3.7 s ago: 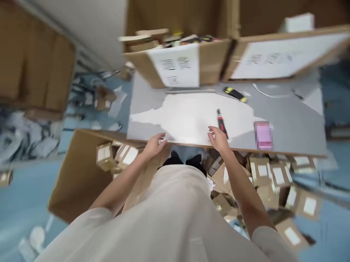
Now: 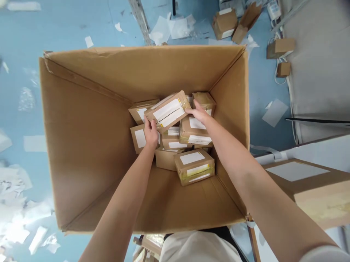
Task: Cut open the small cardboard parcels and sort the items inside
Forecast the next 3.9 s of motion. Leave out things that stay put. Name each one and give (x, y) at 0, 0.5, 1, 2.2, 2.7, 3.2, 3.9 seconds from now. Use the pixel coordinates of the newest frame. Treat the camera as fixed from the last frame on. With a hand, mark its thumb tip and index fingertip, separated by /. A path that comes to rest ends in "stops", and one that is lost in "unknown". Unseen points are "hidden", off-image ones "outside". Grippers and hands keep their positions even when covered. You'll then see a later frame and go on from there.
taped cardboard parcel with white labels: (168, 111) (177, 137) hidden (330, 245) stops
taped cardboard parcel with white labels: (195, 131) (195, 131) (195, 131) (195, 131) (191, 129) (191, 137) hidden
right hand: (184, 112)/(189, 100) (242, 161)/(247, 120) unknown

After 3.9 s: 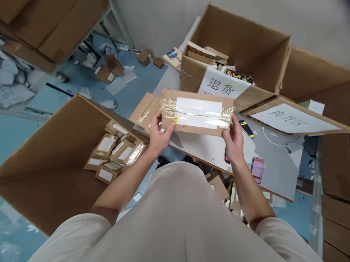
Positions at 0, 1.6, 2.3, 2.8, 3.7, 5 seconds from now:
taped cardboard parcel with white labels: (197, 113) (207, 139) (207, 138) stops
left hand: (173, 124)/(164, 112) (191, 142)/(189, 133) (191, 133)/(190, 131) (187, 144)/(187, 135) (196, 139)/(192, 130) (188, 131)/(189, 129)
right hand: (223, 132)/(229, 115) (214, 153)/(216, 147) (222, 144)/(216, 145) (212, 156)/(215, 148) (227, 146)/(221, 144) (224, 146)/(221, 142)

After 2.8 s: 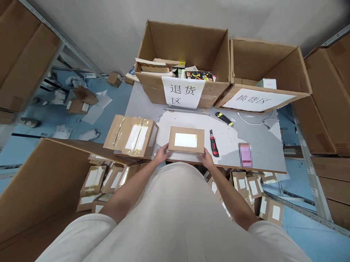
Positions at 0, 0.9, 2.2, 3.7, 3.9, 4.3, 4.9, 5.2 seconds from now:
red and black utility knife: (214, 144) (214, 144) (214, 144) (212, 142) (217, 134) (189, 137) stops
left hand: (171, 152)/(170, 143) (176, 145)/(171, 137) (169, 139)/(170, 137) (182, 147)/(185, 144) (182, 148)/(185, 144) (182, 148)/(184, 143) (181, 147)/(185, 144) (179, 146)/(185, 144)
right hand: (198, 155)/(200, 146) (207, 142)/(203, 141) (207, 143)/(204, 139) (211, 149)/(213, 143) (216, 140)/(219, 132) (191, 141)/(183, 135) stops

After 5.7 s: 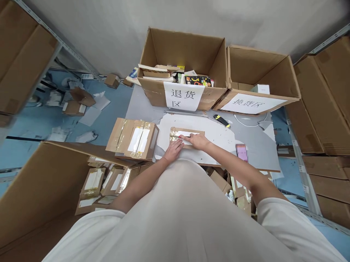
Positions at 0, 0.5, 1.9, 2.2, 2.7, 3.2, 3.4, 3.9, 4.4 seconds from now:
red and black utility knife: (186, 138) (187, 139) (218, 150) (215, 151) (215, 148) (214, 154) (211, 154) (212, 157) (214, 147)
left hand: (180, 150)/(185, 145) (180, 151)/(185, 144) (182, 150)/(185, 144) (186, 150)/(182, 130) (186, 150)/(182, 129) (186, 149)/(182, 130) (187, 149)/(183, 130) (187, 149)/(182, 130) (188, 143)/(179, 128)
right hand: (191, 140)/(180, 135) (190, 141)/(180, 136) (219, 153)/(219, 144) (215, 154)/(214, 145) (215, 151)/(212, 141) (213, 156)/(211, 147) (211, 157)/(211, 147) (210, 158)/(210, 148) (214, 150)/(214, 147)

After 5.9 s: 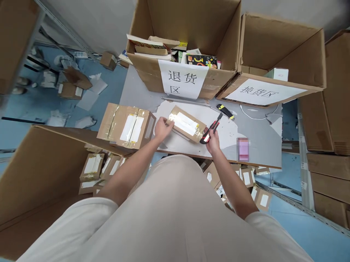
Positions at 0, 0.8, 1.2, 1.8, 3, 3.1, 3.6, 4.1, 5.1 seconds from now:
red and black utility knife: (211, 130) (212, 139) (209, 146) (207, 134) (205, 140) (206, 139) (211, 121) (186, 121) (210, 127)
left hand: (173, 123)/(168, 120) (186, 137)/(180, 117) (187, 137)/(180, 116) (175, 135)/(167, 122) unknown
right hand: (212, 128)/(209, 127) (209, 142)/(211, 133) (209, 149)/(207, 139) (200, 138)/(204, 135) (198, 147)/(203, 145) (199, 145)/(205, 144) (205, 125)/(209, 128) (192, 126)/(184, 119) (215, 129)/(202, 124)

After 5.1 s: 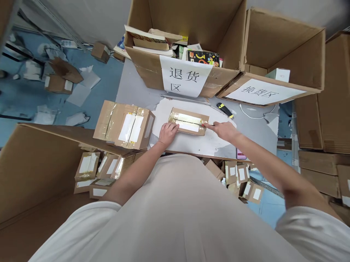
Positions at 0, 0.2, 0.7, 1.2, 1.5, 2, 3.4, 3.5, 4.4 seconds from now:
red and black utility knife: (212, 127) (223, 132) (216, 137) (214, 137) (211, 141) (205, 133) (213, 143) stops
left hand: (178, 131)/(181, 127) (178, 130)/(181, 126) (184, 135)/(183, 110) (185, 134)/(184, 110) (185, 134)/(183, 110) (187, 140)/(179, 125) (179, 133)/(180, 117) (182, 135)/(182, 117) (186, 136)/(180, 113)
right hand: (217, 130)/(204, 124) (232, 138)/(219, 129) (216, 139)/(217, 131) (213, 141)/(213, 131) (211, 144)/(211, 134) (205, 133)/(204, 130) (212, 144)/(215, 135) (211, 146)/(215, 136) (212, 147)/(211, 136)

